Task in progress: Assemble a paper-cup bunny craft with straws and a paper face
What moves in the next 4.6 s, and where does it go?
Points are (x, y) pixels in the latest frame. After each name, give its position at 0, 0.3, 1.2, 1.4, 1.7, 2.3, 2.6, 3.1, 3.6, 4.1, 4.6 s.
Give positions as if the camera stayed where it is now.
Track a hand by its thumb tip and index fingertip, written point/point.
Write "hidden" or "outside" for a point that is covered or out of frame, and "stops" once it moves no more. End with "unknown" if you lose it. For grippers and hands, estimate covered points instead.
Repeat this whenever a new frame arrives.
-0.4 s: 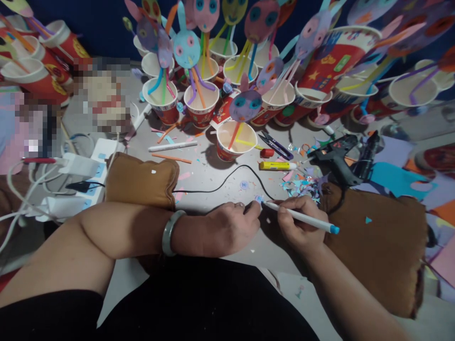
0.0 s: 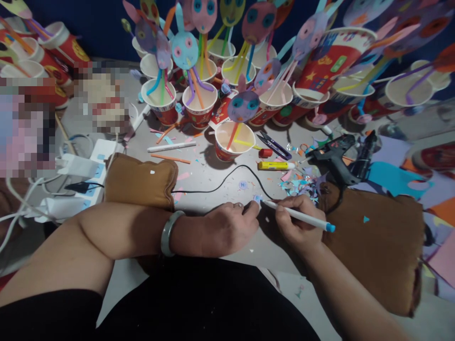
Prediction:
white marker with blue end: (299, 215) (297, 215) (296, 214) (296, 213) (300, 214) (296, 214) (297, 214) (328, 211) (323, 213) (308, 209) (298, 210)
left hand: (249, 225)/(245, 220) (249, 226)/(245, 221) (248, 226)/(246, 219) (249, 226)/(246, 218) (249, 225)/(246, 219) (248, 226)/(246, 219) (248, 226)/(245, 220) (250, 231)/(249, 224) (267, 212)/(256, 211) (266, 214)/(257, 208) (257, 206)/(248, 205)
right hand: (277, 205)/(281, 208) (275, 205)/(279, 208) (274, 203)/(278, 206) (274, 202)/(278, 206) (277, 203)/(281, 206) (275, 203)/(279, 205) (274, 202)/(279, 206) (300, 196)/(305, 198) (315, 208)/(312, 210) (299, 207)/(299, 207) (290, 209)/(289, 206)

